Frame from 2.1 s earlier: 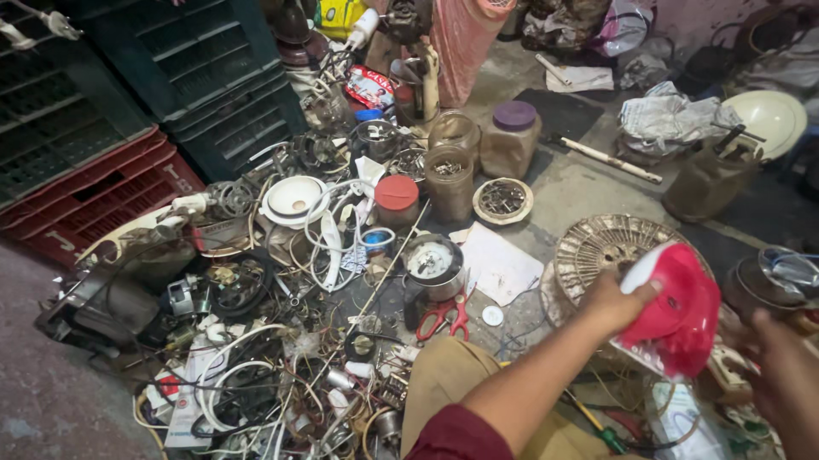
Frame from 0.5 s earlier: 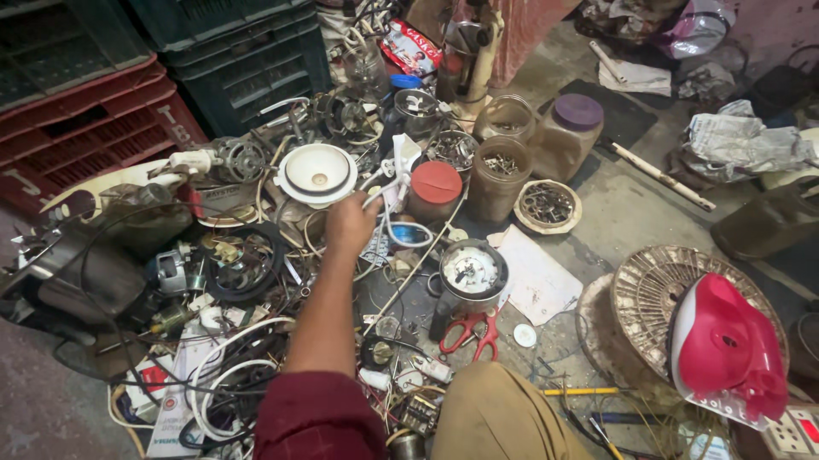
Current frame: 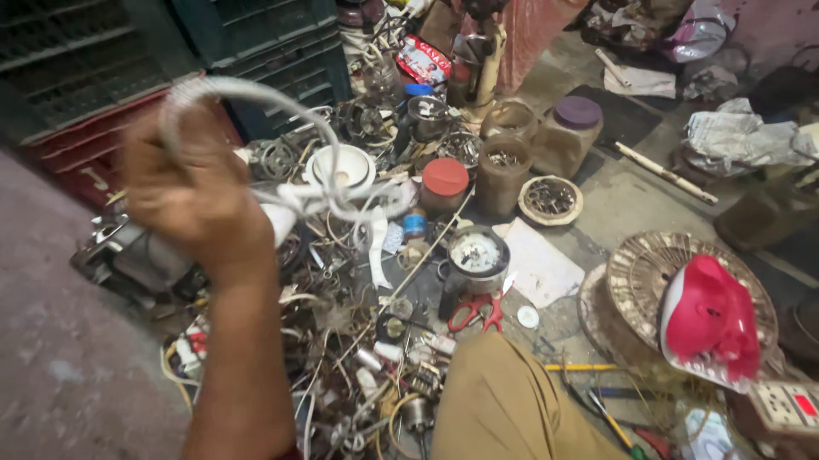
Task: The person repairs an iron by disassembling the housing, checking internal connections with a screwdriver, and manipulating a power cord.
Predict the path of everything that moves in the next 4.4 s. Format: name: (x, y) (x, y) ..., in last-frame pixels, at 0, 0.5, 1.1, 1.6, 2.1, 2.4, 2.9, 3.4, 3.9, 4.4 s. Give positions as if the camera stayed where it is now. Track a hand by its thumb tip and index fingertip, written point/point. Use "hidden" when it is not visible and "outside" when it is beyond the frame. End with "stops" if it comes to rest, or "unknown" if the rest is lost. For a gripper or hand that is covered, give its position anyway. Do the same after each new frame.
white power cord with plug and cover: (301, 179) (583, 413) (559, 418) (564, 392) (585, 397) (603, 412) outside outside outside outside
left hand: (207, 114)/(221, 128) outside (393, 292)/(389, 290) (371, 277)/(367, 281) (381, 263)/(366, 259) (564, 276)/(555, 266) (543, 324)/(519, 317) (523, 325)/(535, 314) outside/(664, 437) (540, 366)/(537, 346)

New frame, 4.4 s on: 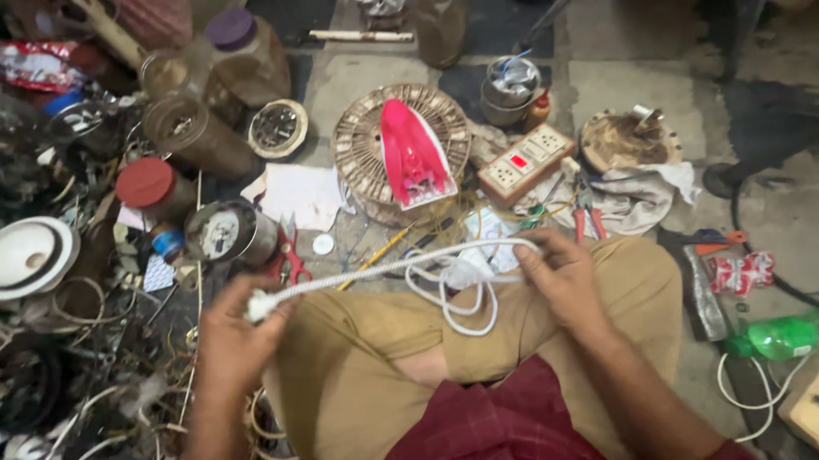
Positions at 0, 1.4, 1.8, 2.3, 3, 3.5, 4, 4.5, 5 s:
white power cord with plug and cover: (442, 266) (416, 264) (411, 266) (446, 233) (486, 258) (483, 258) (473, 266) stops
left hand: (289, 304)/(278, 289) (276, 319)/(247, 292) (283, 321)/(279, 291) (235, 318)/(193, 298) (475, 269)/(474, 252) (476, 280)/(486, 241) (466, 265)/(463, 257) (461, 283)/(454, 266) (465, 284)/(458, 242)
right hand: (520, 249)/(517, 239) (472, 260)/(480, 239) (458, 295)/(451, 274) (491, 228)/(497, 210) (531, 222)/(534, 206) (520, 244)/(522, 229) (498, 261)/(497, 251) (500, 265)/(495, 255) (495, 261)/(485, 252)

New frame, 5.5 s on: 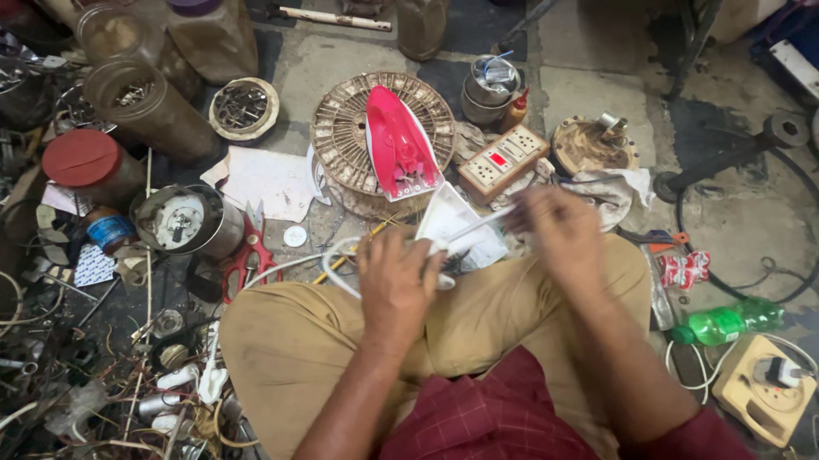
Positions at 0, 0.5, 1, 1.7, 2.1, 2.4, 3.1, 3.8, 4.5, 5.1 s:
white power cord with plug and cover: (439, 249) (439, 247) (450, 251) (453, 252) (455, 254) (456, 255) (457, 254) (409, 252) (403, 253) (397, 255)
left hand: (448, 257)/(436, 244) (452, 265)/(434, 224) (459, 218)/(465, 218) (451, 218)/(457, 219) (455, 223)/(461, 218) (458, 224)/(463, 218) (452, 224)/(456, 220) (474, 232)/(474, 227) (461, 229)/(461, 229) (457, 226)/(453, 229)
right hand: (520, 204)/(507, 206) (500, 205)/(490, 209) (480, 216)/(474, 195) (495, 209)/(485, 196) (504, 212)/(491, 193) (506, 214)/(491, 196) (499, 220)/(494, 202) (482, 227)/(487, 222) (492, 222)/(479, 226) (486, 234)/(477, 232)

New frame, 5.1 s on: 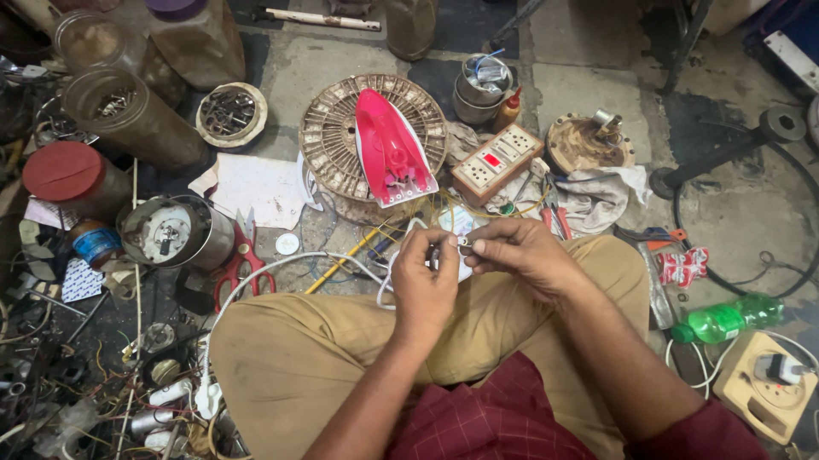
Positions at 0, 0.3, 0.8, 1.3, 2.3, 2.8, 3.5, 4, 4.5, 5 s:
white power cord with plug and cover: (390, 268) (392, 268) (397, 266) (390, 265) (407, 271) (408, 279) (419, 270) (423, 269) (399, 297) (406, 298)
left hand: (450, 239)/(447, 242) (459, 244)/(455, 243) (471, 256)/(467, 249) (462, 265)/(469, 249) (356, 293)/(336, 261) (219, 384)/(200, 375) (398, 309)/(404, 282) (436, 267)/(437, 254) (429, 344)/(435, 331) (427, 374)/(430, 365)
right hand: (480, 245)/(470, 243) (483, 244)/(478, 242) (483, 248)/(482, 240) (484, 246)/(474, 239) (480, 223)/(475, 215) (487, 221)/(488, 204) (471, 239)/(468, 220) (457, 257)/(449, 236) (388, 282)/(374, 269) (411, 266)/(392, 247)

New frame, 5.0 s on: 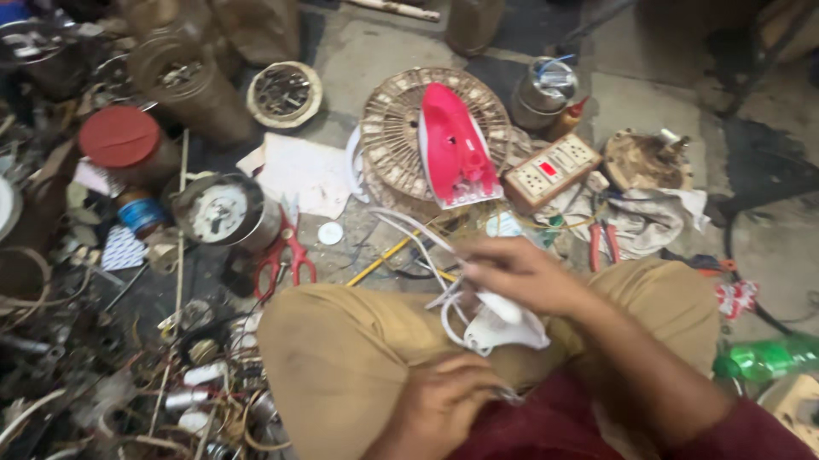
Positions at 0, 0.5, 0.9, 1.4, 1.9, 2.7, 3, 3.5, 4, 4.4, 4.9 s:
white power cord with plug and cover: (471, 307) (489, 297) (497, 296) (484, 298) (485, 293) (485, 288) (474, 286) (461, 269) (449, 252) stops
green-handled screwdriver with yellow shaft: hidden hidden hidden hidden hidden hidden hidden hidden (565, 241) (533, 254) (546, 254)
left hand: (488, 390)/(494, 381) (456, 262)/(462, 263) (464, 265)/(470, 263) (465, 266)/(463, 256) (463, 263)/(456, 255) (454, 251)/(456, 252) (426, 250)/(430, 250) (397, 242)/(398, 239) (422, 232)/(421, 227) stops
right hand: (477, 274)/(457, 250) (714, 188)/(687, 182) (764, 159)/(710, 144) (657, 171)/(664, 156) (566, 181)/(572, 164) (539, 198)/(542, 186) (555, 214)/(556, 207) (473, 288)/(482, 280) (581, 262)/(576, 248) (549, 276)/(544, 258) (559, 277)/(557, 258)

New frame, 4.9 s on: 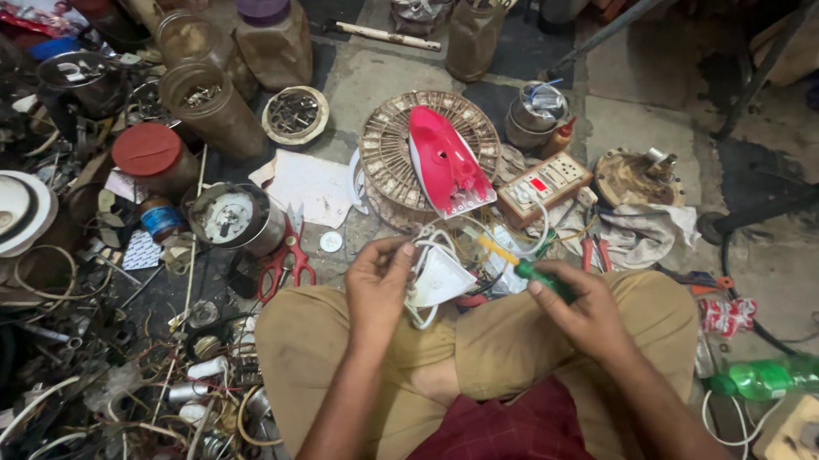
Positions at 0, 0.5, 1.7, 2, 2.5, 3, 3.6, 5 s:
white power cord with plug and cover: (435, 268) (418, 266) (414, 266) (417, 268) (423, 268) (421, 265) (415, 258) (446, 266)
green-handled screwdriver with yellow shaft: (520, 264) (471, 324) stops
left hand: (406, 249)/(405, 243) (350, 240)/(354, 238) (354, 244)/(361, 244) (355, 247)/(360, 246) (349, 239)/(351, 236) (351, 197)/(354, 193) (361, 215)/(358, 210) (460, 201)/(431, 146)
right hand: (536, 288)/(535, 270) (507, 302)/(506, 289) (508, 200)/(528, 188) (509, 204)/(528, 192) (519, 187)/(531, 177) (520, 245)/(526, 225) (493, 262)/(498, 239) (491, 175)/(485, 175)

